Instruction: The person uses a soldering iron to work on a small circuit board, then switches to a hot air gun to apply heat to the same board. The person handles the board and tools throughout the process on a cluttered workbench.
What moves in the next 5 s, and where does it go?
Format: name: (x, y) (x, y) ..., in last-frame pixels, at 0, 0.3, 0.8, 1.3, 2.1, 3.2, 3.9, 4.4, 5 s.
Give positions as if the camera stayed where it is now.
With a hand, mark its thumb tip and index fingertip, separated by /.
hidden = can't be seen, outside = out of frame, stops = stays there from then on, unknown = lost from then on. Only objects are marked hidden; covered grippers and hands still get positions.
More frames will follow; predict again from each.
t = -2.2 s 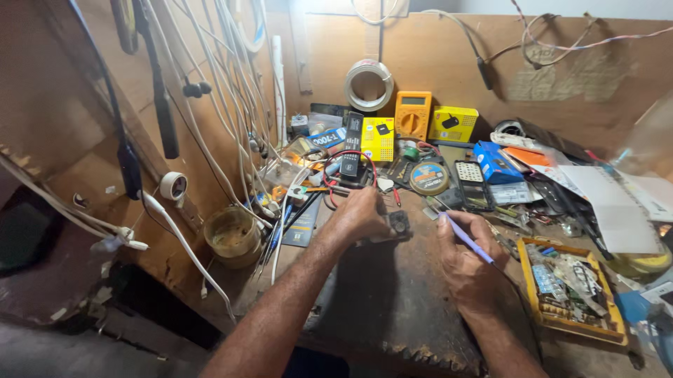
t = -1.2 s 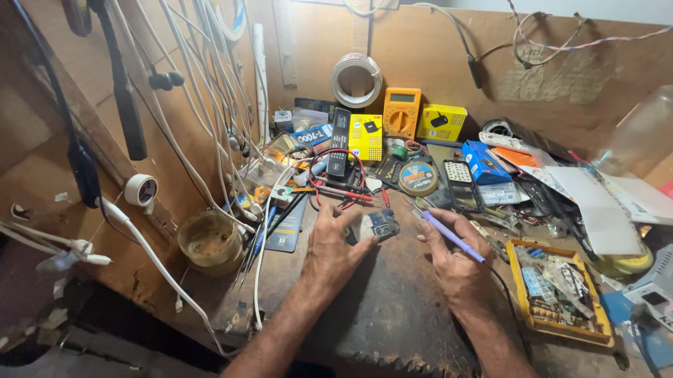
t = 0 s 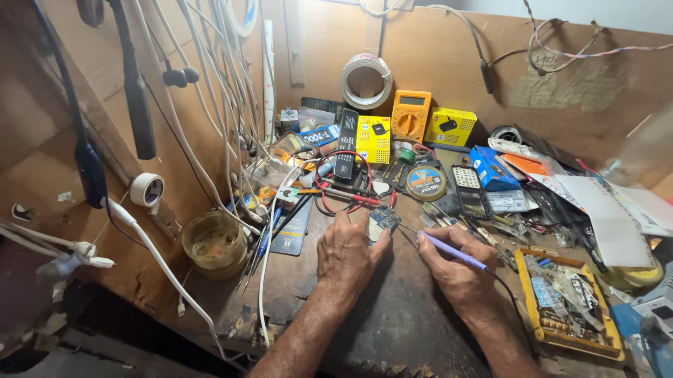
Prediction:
purple soldering iron: (448, 249) (444, 248) (442, 250) (440, 250) (441, 250) (463, 245) (459, 244) (463, 250) (445, 251)
right hand: (421, 238)/(424, 232) (418, 239)/(421, 234) (414, 243)/(418, 236) (416, 243)/(419, 235) (416, 241)/(419, 233) (438, 230)/(442, 228) (433, 229)/(437, 225) (433, 235)/(436, 231) (420, 239)/(423, 232)

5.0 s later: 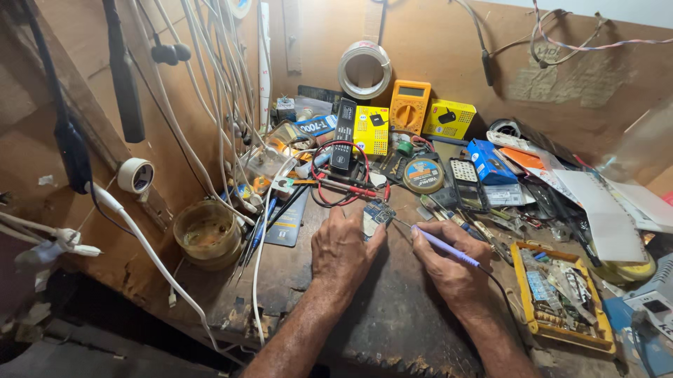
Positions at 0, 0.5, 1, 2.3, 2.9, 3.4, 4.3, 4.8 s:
purple soldering iron: (442, 245) (440, 244) (438, 246) (441, 245) (440, 244) (441, 245) (443, 246) (456, 243)
right hand: (416, 233)/(420, 226) (413, 235)/(416, 228) (412, 237)/(415, 228) (414, 235)/(417, 229) (415, 234)/(418, 228) (415, 234)/(419, 228) (416, 235)/(419, 229) (428, 227)/(429, 223)

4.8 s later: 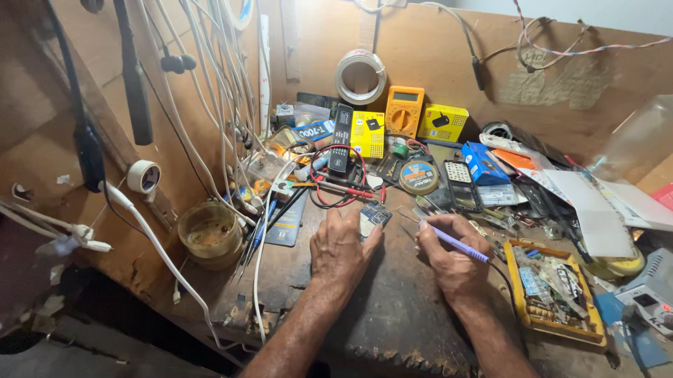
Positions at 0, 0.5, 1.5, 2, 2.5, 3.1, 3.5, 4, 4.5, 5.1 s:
small blue circuit board: (368, 224) (370, 243) stops
purple soldering iron: (450, 240) (454, 234) outside outside outside outside outside outside outside outside
left hand: (379, 230)/(359, 210) (372, 250)/(347, 232) (657, 297)/outside outside (618, 291)/(642, 261) (578, 283)/(589, 259) (571, 287)/(589, 265) (576, 292)/(584, 273) (582, 295)/(592, 281) (582, 300)/(591, 287)
right hand: (423, 225)/(424, 221) (429, 220)/(433, 217) outside outside outside outside/(660, 340) outside outside outside/(661, 328) (669, 319)/(668, 325)

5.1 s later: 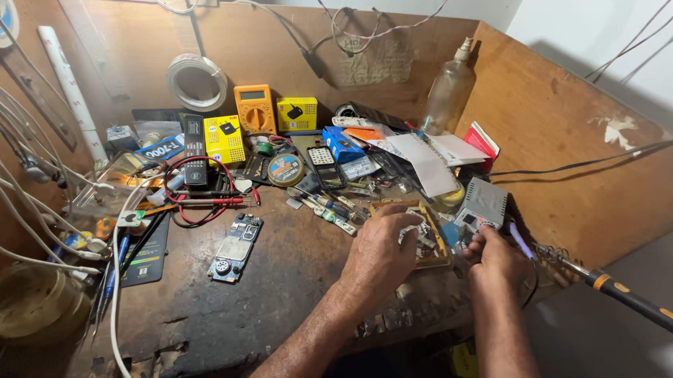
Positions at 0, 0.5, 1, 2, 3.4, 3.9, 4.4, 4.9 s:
small blue circuit board: (234, 248) (234, 248) (234, 248) (218, 248) (223, 251) (229, 244) (244, 246) (249, 235)
left hand: (415, 235)/(419, 222) (417, 236)/(422, 223) (414, 237)/(417, 204) (246, 262)/(208, 232) (207, 259)/(213, 245) (213, 250)/(208, 219) (259, 264)/(245, 218) (262, 249)/(245, 209)
right hand: (485, 226)/(486, 231) (486, 222)/(487, 232) (483, 227)/(483, 232) (294, 222)/(296, 220) (263, 216)/(275, 207) (271, 246)/(274, 211) (311, 228)/(307, 209) (312, 227)/(307, 209)

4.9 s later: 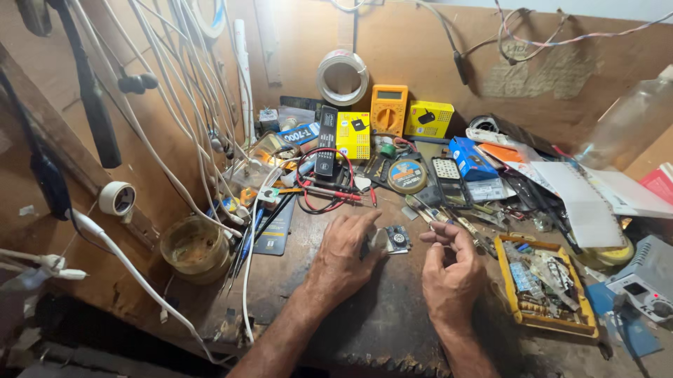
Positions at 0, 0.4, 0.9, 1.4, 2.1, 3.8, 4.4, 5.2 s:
small blue circuit board: (384, 242) (375, 239) (375, 239) (375, 239) (375, 239) (375, 239) (375, 239) (337, 233)
hot air gun with red hose: hidden hidden outside outside outside (236, 285) (246, 231) (188, 185)
left hand: (383, 254)/(376, 211) (378, 257)/(367, 211) (347, 270)/(333, 227) outside outside (145, 160)/(120, 135) (263, 240)/(240, 193) (205, 160)/(215, 173)
right hand: (438, 245)/(435, 225) (435, 244)/(434, 228) (425, 246)/(432, 234) outside outside unknown

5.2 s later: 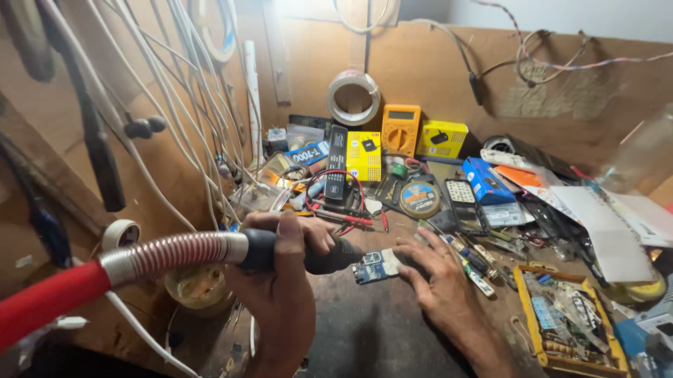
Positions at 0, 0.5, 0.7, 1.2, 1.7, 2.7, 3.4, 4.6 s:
hot air gun with red hose: (289, 251) (319, 230) (326, 226) (342, 211) (356, 214) (344, 220) (352, 214) (357, 204)
left hand: (291, 217)/(298, 228) (339, 193)/(338, 214) (359, 191)/(352, 215) (374, 178)/(373, 212) (384, 181)/(379, 213) (375, 185)/(370, 215) (382, 182)/(372, 214) (386, 180)/(378, 208)
right hand: (402, 271)/(398, 250) (410, 269)/(399, 250) (417, 261)/(410, 239) (420, 256)/(421, 240) (420, 256)/(422, 243) stops

